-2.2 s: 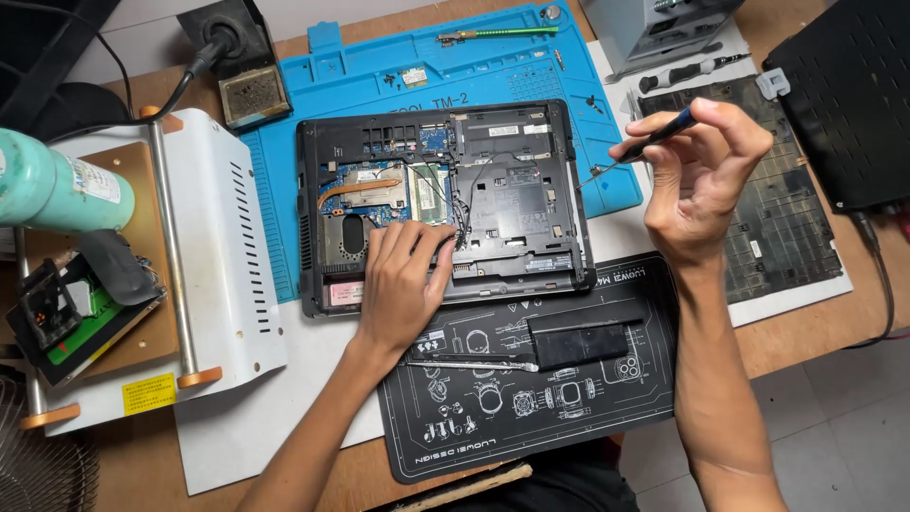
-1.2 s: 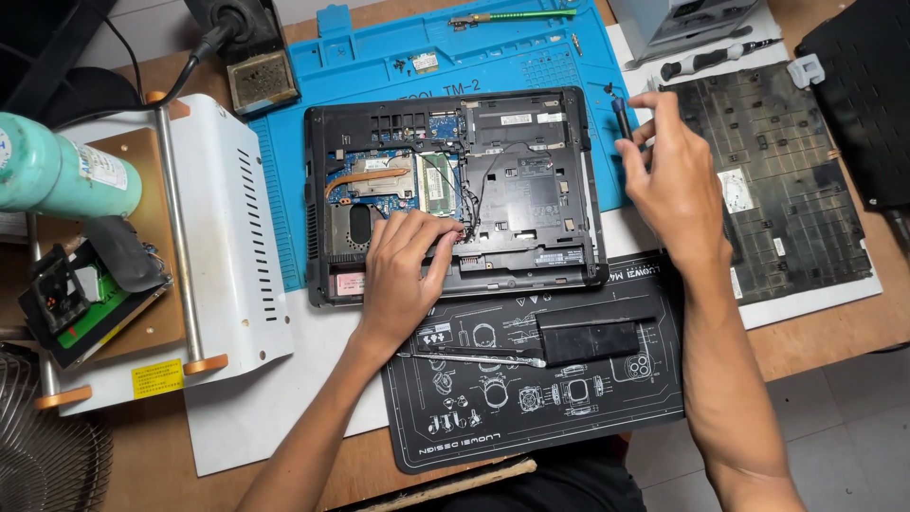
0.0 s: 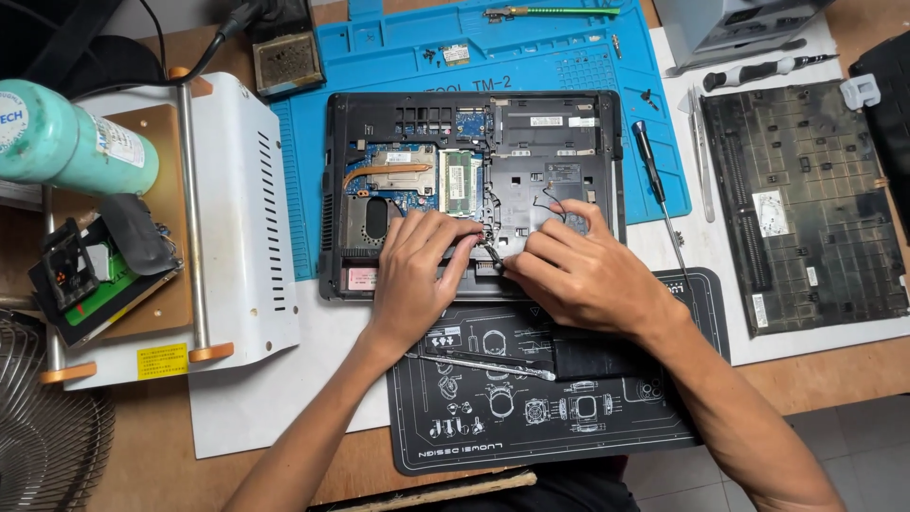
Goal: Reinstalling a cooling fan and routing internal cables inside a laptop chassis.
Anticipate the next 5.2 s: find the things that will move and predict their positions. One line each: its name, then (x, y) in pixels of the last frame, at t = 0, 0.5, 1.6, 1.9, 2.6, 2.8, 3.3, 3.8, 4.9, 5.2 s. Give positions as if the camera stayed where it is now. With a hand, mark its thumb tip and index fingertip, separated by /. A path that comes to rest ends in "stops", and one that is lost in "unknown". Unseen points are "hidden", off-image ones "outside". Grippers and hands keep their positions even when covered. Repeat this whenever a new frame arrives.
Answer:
black tweezers: (488, 363) (488, 363) (450, 352) (465, 339) (546, 216) (527, 218) (519, 219) (514, 222) (692, 125) (682, 141)
thin black internal wires: (537, 216) (541, 210) (492, 213) stops
silver metal spudger: (481, 366) (481, 366) (462, 362) (479, 382) stops
left hand: (473, 238)/(481, 232) (474, 242)/(482, 240) (436, 237)/(478, 238) (437, 238)/(475, 237) (440, 245)/(473, 242) (442, 248)/(471, 243) (443, 246)/(469, 243) (445, 247)/(472, 242) stops
right hand: (515, 266)/(525, 273) (516, 265)/(526, 266) (486, 365)/(477, 349) (484, 359)/(481, 345) (506, 232)/(500, 218) (500, 230)/(498, 221) (492, 231)/(492, 225) (488, 232)/(489, 228) (684, 173)/(698, 158) (687, 158)/(700, 144)

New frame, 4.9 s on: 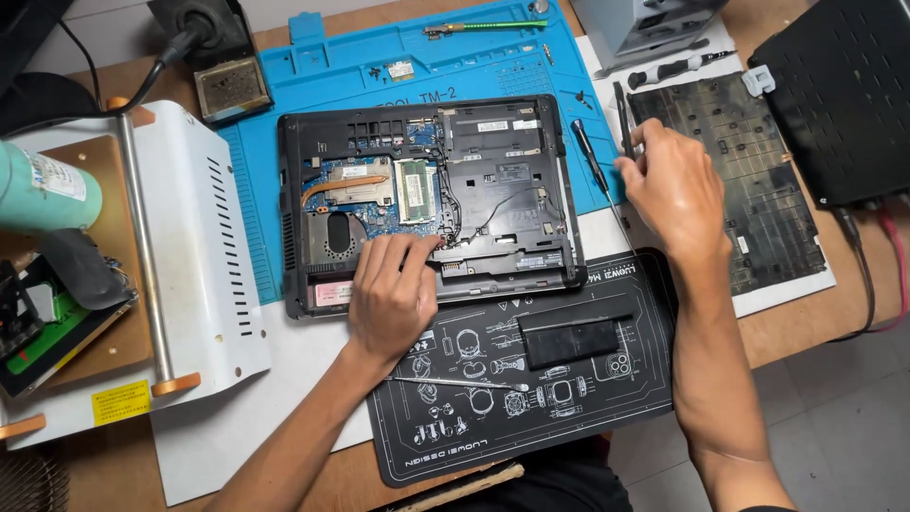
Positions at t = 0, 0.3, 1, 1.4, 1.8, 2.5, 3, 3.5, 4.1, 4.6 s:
black tweezers: (624, 121) (617, 136) (619, 154) stops
thin black internal wires: (469, 228) (469, 228) (472, 229) (449, 227) (451, 224) (441, 222) (442, 224) (450, 223) (452, 223) (462, 228)
right hand: (623, 165)/(633, 150) (624, 151)/(633, 138) (490, 235)/(492, 220) (468, 230)/(469, 225) (465, 234)/(469, 227) (464, 226)/(475, 230) (465, 231)/(473, 237) (479, 220)/(481, 220) (471, 220)/(481, 214) (483, 239)/(487, 236)

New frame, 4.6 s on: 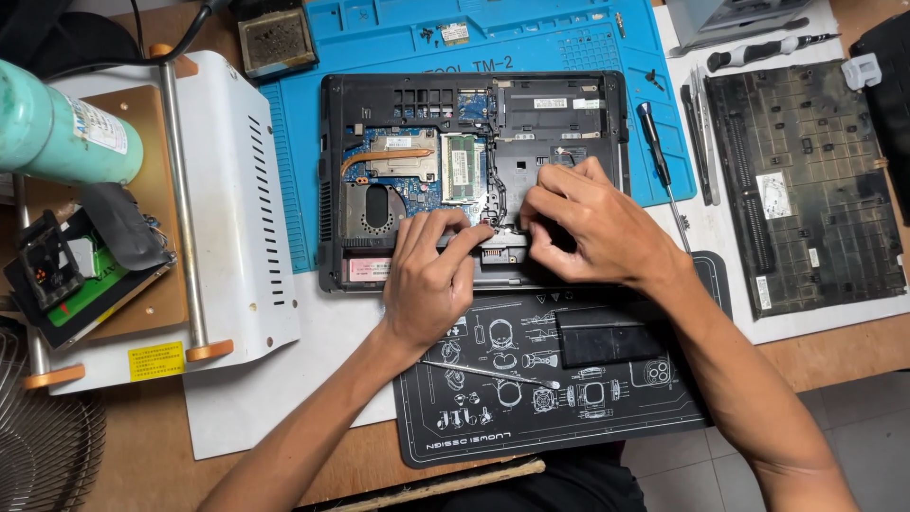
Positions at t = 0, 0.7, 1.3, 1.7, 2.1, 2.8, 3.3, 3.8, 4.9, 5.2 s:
thin black internal wires: (515, 216) (515, 217) (504, 187) (503, 185) (498, 177) (517, 175) (519, 179) (497, 194) (496, 195) (490, 189)
left hand: (454, 244)/(487, 236) (454, 247)/(491, 234) (454, 247)/(494, 234) (456, 245)/(495, 233) (455, 246)/(496, 234) (456, 245)/(495, 233) (456, 246)/(495, 232) (456, 245)/(495, 233) (455, 245)/(494, 233) (458, 226)/(487, 211)
right hand: (529, 227)/(533, 224) (531, 225)/(534, 222) (518, 195)/(507, 178) (515, 193)/(498, 183) (502, 177)/(487, 169) (509, 199)/(498, 184) (517, 211)/(518, 205) (498, 198)/(496, 196) (509, 199)/(503, 176) (502, 194)/(503, 167)

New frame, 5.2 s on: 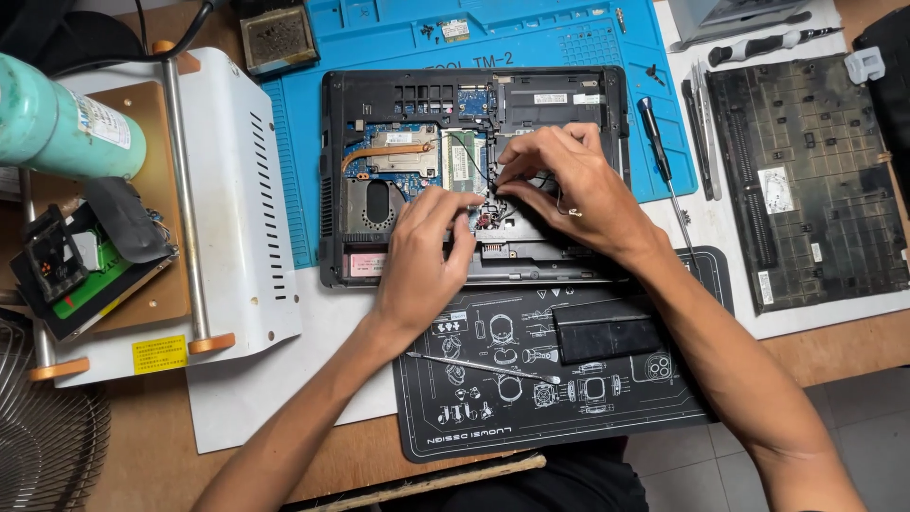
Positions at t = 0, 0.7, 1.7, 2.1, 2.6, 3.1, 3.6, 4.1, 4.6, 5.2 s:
thin black internal wires: (491, 183) (499, 179) (499, 198) (499, 197) (500, 196) (499, 196) (499, 193) (499, 188) (501, 167) (503, 170)
left hand: (459, 220)/(488, 205) (502, 193)/(499, 188) (505, 214)/(503, 193) (508, 215)/(503, 193) (503, 214)/(503, 194) (503, 216)/(501, 196) (498, 216)/(499, 195) (496, 216)/(501, 195) (498, 182)/(505, 177) (499, 182)/(499, 188)
right hand: (503, 188)/(503, 161) (508, 173)/(512, 133) (521, 198)/(527, 187) (522, 197)/(529, 188) (522, 195)/(529, 188) (517, 193)/(533, 191) (519, 188)/(536, 190) (517, 178)/(529, 179) (527, 167)/(521, 165) (495, 173)/(497, 168)

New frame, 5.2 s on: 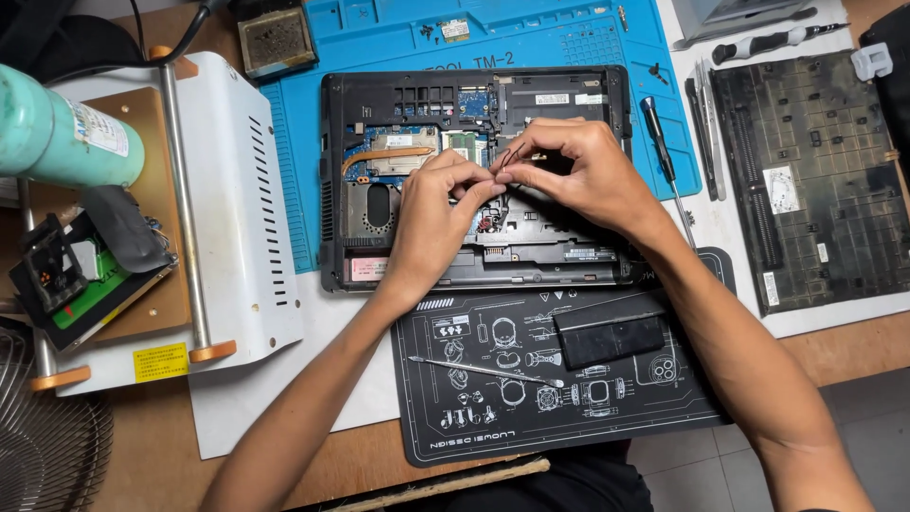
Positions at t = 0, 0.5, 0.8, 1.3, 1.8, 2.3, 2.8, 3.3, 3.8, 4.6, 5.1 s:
left hand: (498, 185)/(498, 192) (465, 186)/(491, 188) (469, 192)/(497, 201) (471, 192)/(501, 204) (471, 190)/(504, 201) (459, 183)/(483, 182) (477, 186)/(488, 173) (473, 190)/(497, 200) (469, 195)/(505, 194) (453, 184)/(498, 199) (462, 177)/(510, 183)
right hand: (494, 177)/(496, 172) (506, 169)/(515, 167) (503, 170)/(512, 168) (499, 172)/(505, 169) (506, 175)/(512, 170) (506, 162)/(509, 171) (507, 176)/(512, 169) (501, 174)/(506, 168) (507, 175)/(509, 169) (514, 178)/(508, 169) (506, 172)/(506, 162)

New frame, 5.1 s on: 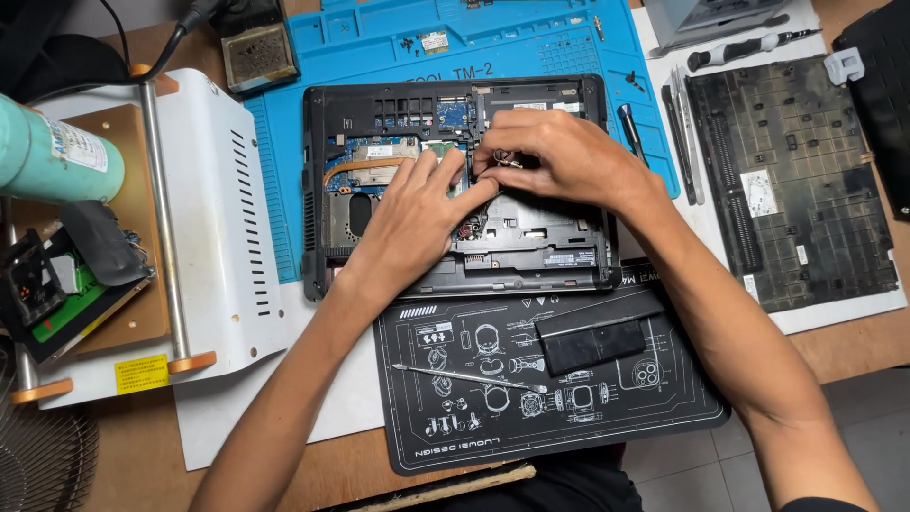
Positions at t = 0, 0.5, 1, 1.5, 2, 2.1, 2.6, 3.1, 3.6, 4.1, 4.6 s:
thin black internal wires: (491, 171) (479, 179) (470, 166) (478, 183) (478, 184) (479, 185) (480, 183) (476, 183) (464, 164) (471, 166) (482, 162)
left hand: (443, 184)/(492, 189) (456, 184)/(467, 168) (473, 182)/(468, 177) (468, 172)/(460, 177) (464, 176)/(466, 177) (466, 177)/(467, 175) (467, 182)/(469, 180) (467, 182)/(469, 180) (474, 174)/(470, 177) (480, 181)/(476, 180) (441, 174)/(463, 178)
right hand: (487, 179)/(486, 169) (478, 175)/(479, 170) (482, 168)/(476, 157) (497, 190)/(504, 174) (496, 196)/(506, 187) (497, 198)/(506, 185) (496, 191)/(503, 185) (489, 193)/(499, 186) (484, 156)/(479, 160) (472, 167)/(478, 164) (484, 172)/(495, 167)

